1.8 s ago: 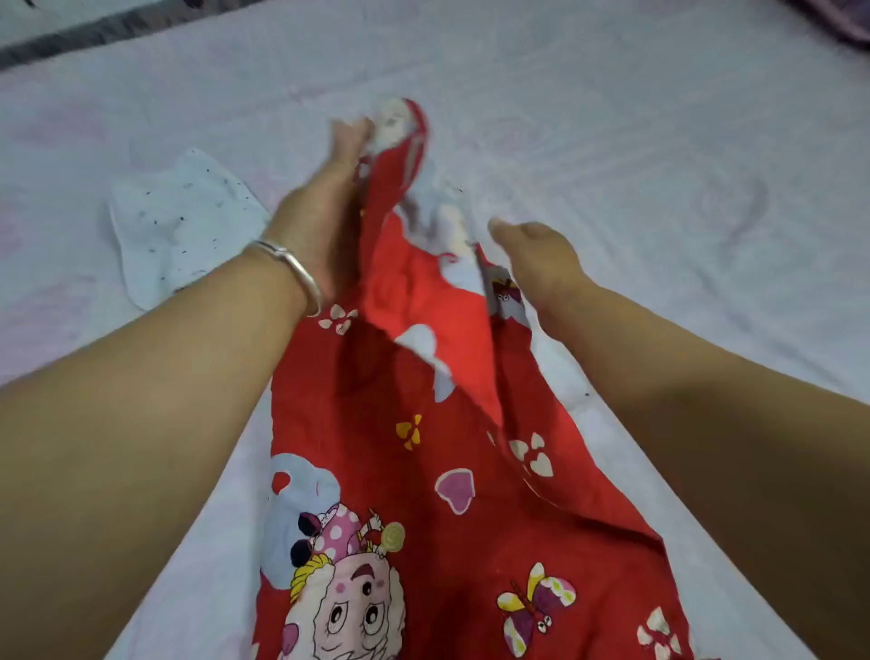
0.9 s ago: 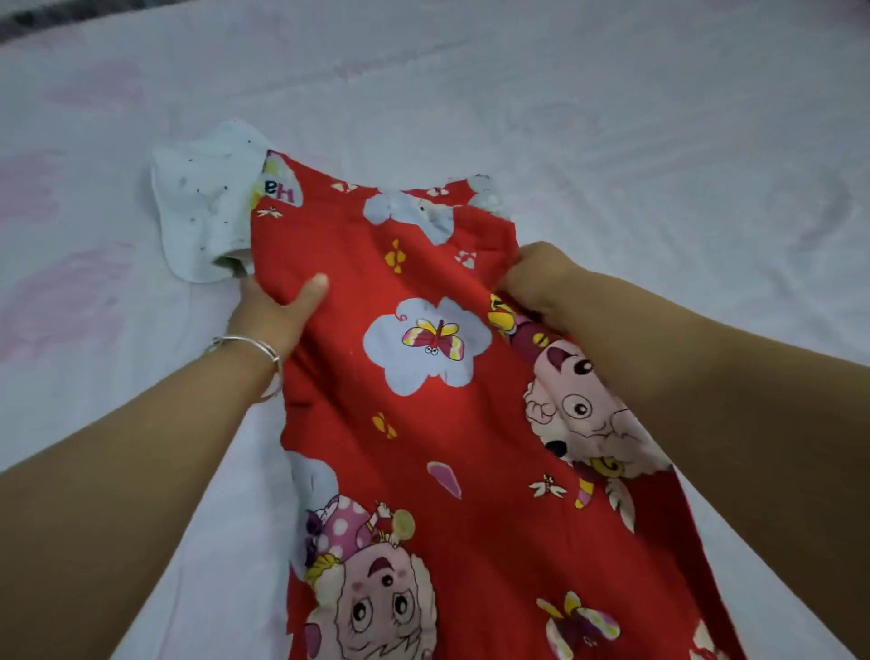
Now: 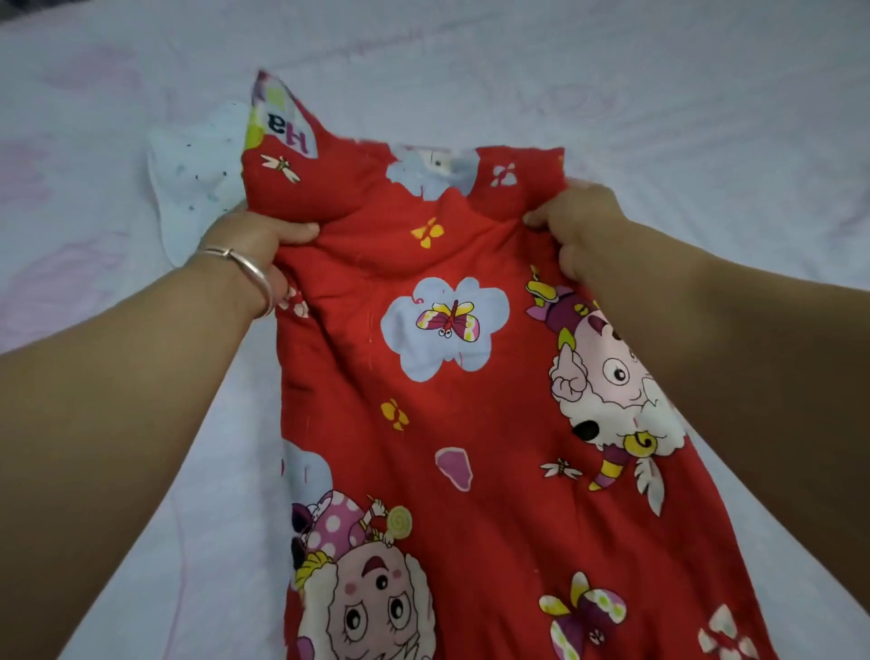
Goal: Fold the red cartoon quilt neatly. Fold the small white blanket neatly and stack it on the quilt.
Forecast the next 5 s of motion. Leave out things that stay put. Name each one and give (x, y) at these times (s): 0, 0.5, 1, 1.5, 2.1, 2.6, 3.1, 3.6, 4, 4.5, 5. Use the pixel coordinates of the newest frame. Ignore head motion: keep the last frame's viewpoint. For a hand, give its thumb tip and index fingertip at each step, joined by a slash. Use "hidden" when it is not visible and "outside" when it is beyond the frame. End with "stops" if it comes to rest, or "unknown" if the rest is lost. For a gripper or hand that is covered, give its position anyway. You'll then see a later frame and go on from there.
red cartoon quilt: (469, 422) (501, 514) (509, 534) (515, 524) (511, 544) outside outside outside outside outside outside
small white dotted blanket: (197, 184) (197, 184) (197, 184) (197, 184) (197, 184) (197, 184) (197, 184) (197, 184) (197, 184) (418, 317) (388, 335)
left hand: (326, 233)/(318, 190) (280, 375)/(344, 379) (409, 359)/(396, 266) (318, 331)/(294, 313) (365, 376)/(366, 332) outside/(417, 653) outside outside outside (528, 534)/(488, 486) (451, 395)/(372, 353)
right hand: (522, 229)/(517, 194) (635, 279)/(618, 288) (513, 328)/(477, 257) (516, 361)/(503, 275) (517, 319)/(508, 283) outside/(762, 638) unknown

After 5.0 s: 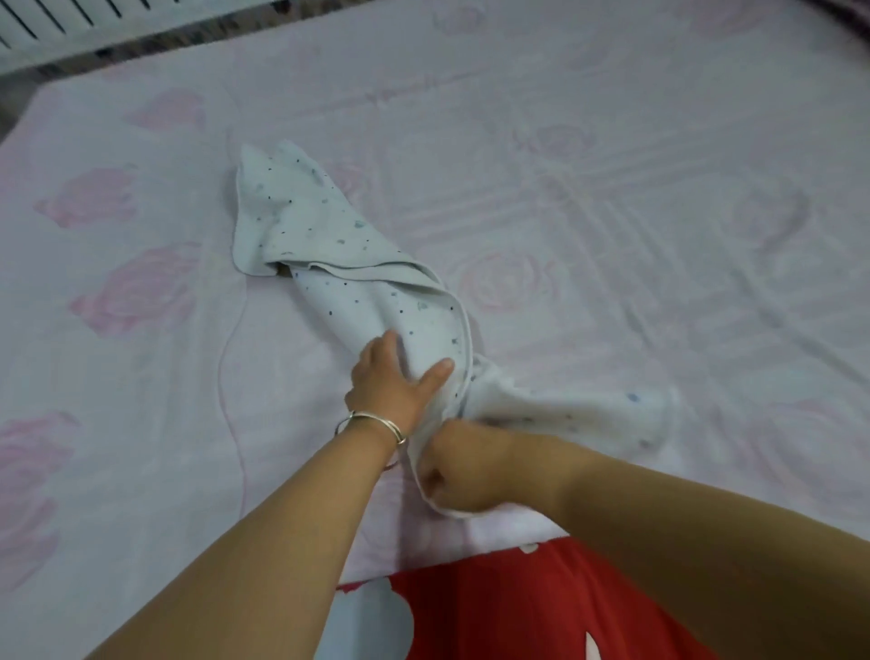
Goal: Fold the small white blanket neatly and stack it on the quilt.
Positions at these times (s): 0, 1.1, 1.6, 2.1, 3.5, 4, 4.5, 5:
small white dotted blanket: (401, 313) (338, 377) (349, 387) (393, 381) (407, 350) (405, 135) hidden hidden
left hand: (445, 358)/(388, 330) (284, 392)/(224, 351) (285, 363)/(250, 347) (283, 394)/(255, 374) (279, 305)/(302, 278) outside unknown
right hand: (430, 464)/(427, 462) (414, 293)/(418, 305) (363, 322)/(378, 334) (507, 325)/(522, 335) (495, 262)/(484, 258) outside unknown

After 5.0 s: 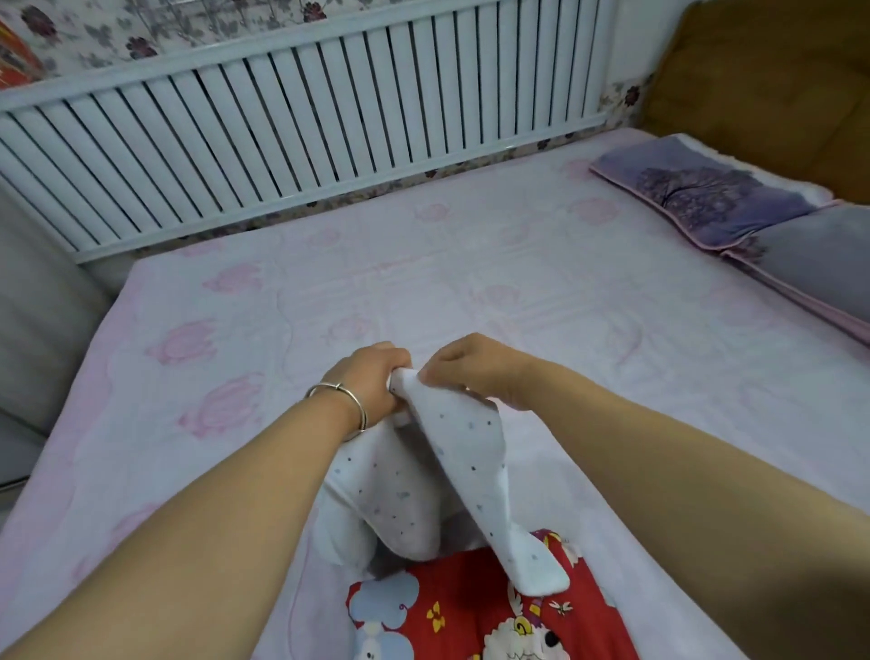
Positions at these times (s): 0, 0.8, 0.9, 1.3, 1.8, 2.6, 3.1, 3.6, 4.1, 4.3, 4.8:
small white dotted blanket: (428, 463) (393, 434) (391, 434) (397, 422) (400, 424) (400, 434) (422, 389) (428, 370) (405, 377) (409, 361) (394, 376)
left hand: (406, 401)/(406, 388) (352, 353)/(376, 345) (354, 349)/(377, 343) (362, 369)/(379, 327) (395, 361)/(392, 333) (401, 357)/(407, 325) (275, 325)/(295, 307) (304, 339)/(298, 320) (267, 324)/(293, 318) (250, 319)/(268, 303) (258, 322)/(267, 303)
right hand: (417, 370)/(425, 386) (456, 366)/(429, 386) (442, 358)/(411, 379) (451, 328)/(449, 311) (427, 347)/(401, 334) (426, 329)/(424, 332) (542, 281)/(534, 276) (527, 199)/(512, 194) (532, 236)/(521, 233) (546, 208)/(538, 202) (541, 212)/(534, 210)

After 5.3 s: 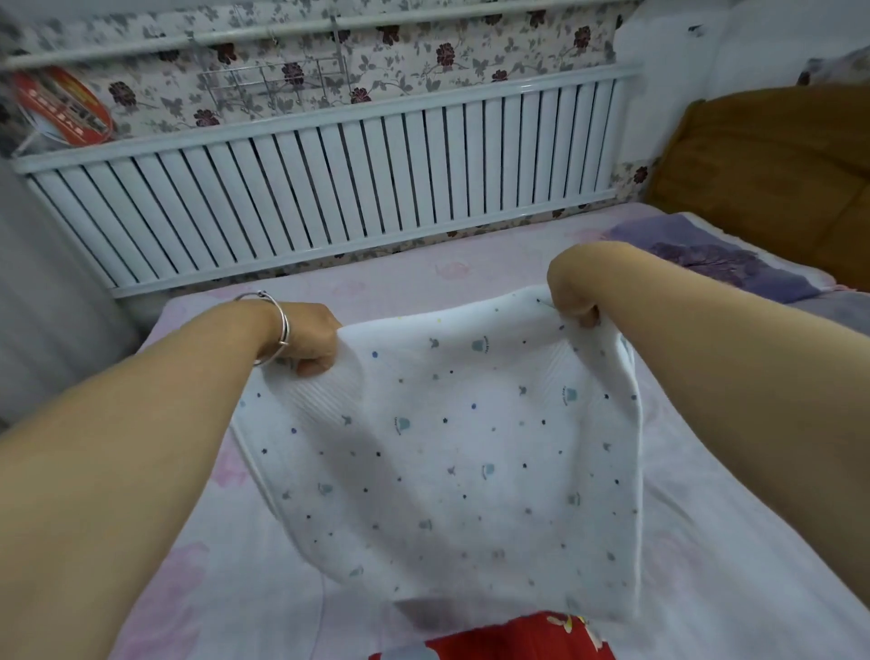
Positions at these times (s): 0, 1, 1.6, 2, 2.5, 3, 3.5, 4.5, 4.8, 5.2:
small white dotted blanket: (455, 456) (451, 471) (455, 479) (464, 480) (483, 510) (538, 650) outside outside outside outside
left hand: (301, 364)/(330, 364) (387, 482)/(396, 473) (439, 549)/(460, 492) (449, 516)/(475, 496) (438, 534)/(476, 515) outside outside (583, 640)/(583, 593) (579, 626)/(589, 596) (555, 620)/(526, 606)
right hand: (578, 311)/(572, 300) (539, 448)/(534, 446) (525, 485)/(533, 502) (513, 491)/(511, 490) (526, 514)/(531, 511) outside outside (608, 620)/(609, 609) (618, 615)/(614, 603) (625, 654)/outside

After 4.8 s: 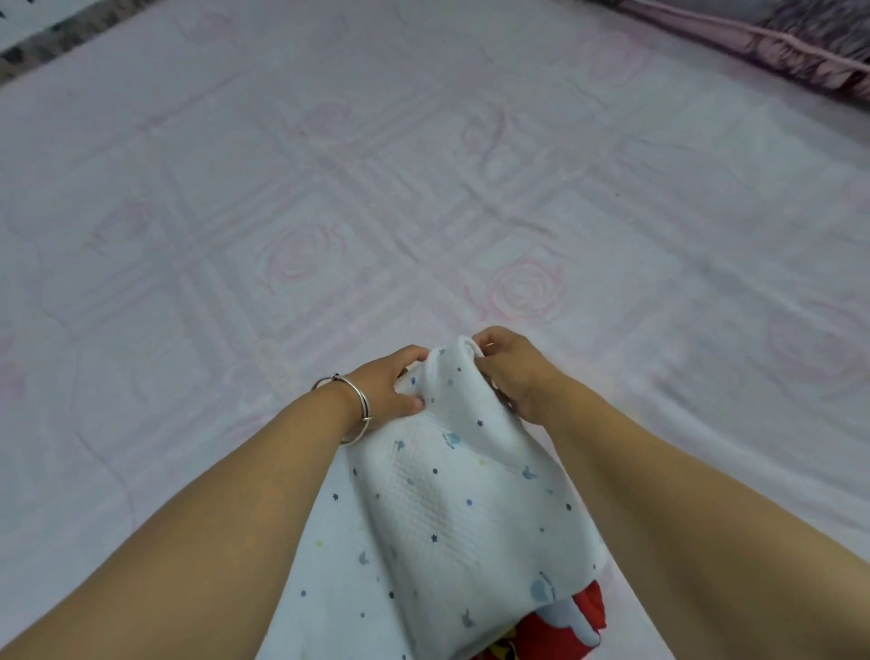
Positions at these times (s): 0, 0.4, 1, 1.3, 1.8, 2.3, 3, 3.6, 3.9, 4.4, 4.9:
red cartoon quilt: (557, 630) (557, 630) (557, 630) (557, 630) outside outside outside hidden hidden hidden hidden
small white dotted blanket: (428, 524) (419, 534) (375, 591) (357, 601) (384, 584) (387, 574) outside hidden hidden hidden hidden
left hand: (426, 399)/(437, 361) (397, 406)/(369, 405) (367, 476)/(329, 416) (398, 511)/(370, 421) (378, 489)/(362, 424) (392, 510)/(351, 465) outside unknown
right hand: (472, 368)/(462, 356) (478, 405)/(489, 426) (566, 434)/(577, 449) (469, 534)/(480, 525) (459, 628)/outside (476, 633)/(483, 630) outside unknown

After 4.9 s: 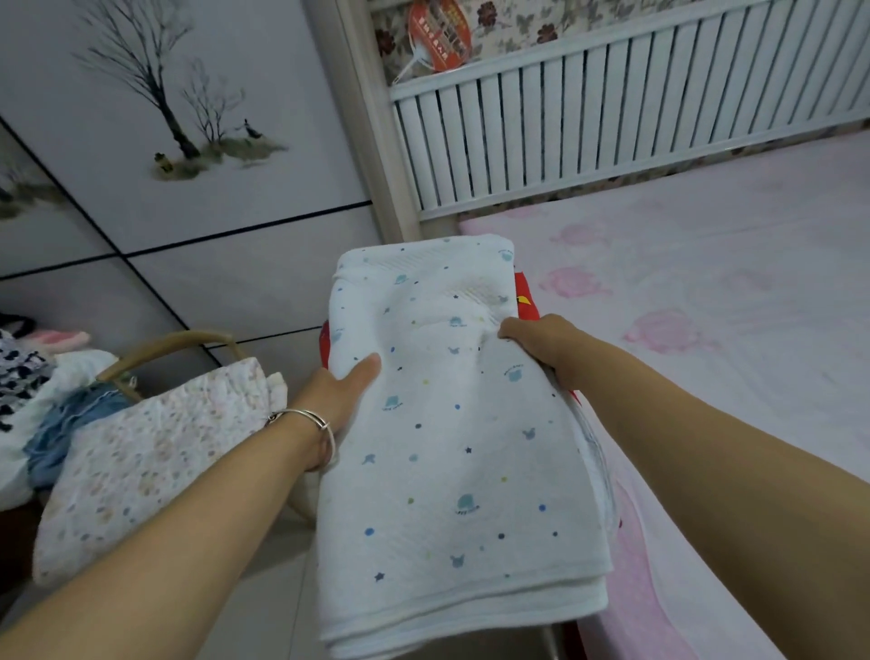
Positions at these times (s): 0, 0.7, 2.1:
red cartoon quilt: (525, 299) (517, 167) (526, 175)
small white dotted blanket: (449, 429) (485, 260) (507, 213)
left hand: (377, 351)/(366, 374) (455, 208)/(450, 226) (491, 211)/(484, 217)
right hand: (498, 329)/(509, 339) (520, 205)/(531, 217) (524, 195)/(532, 200)

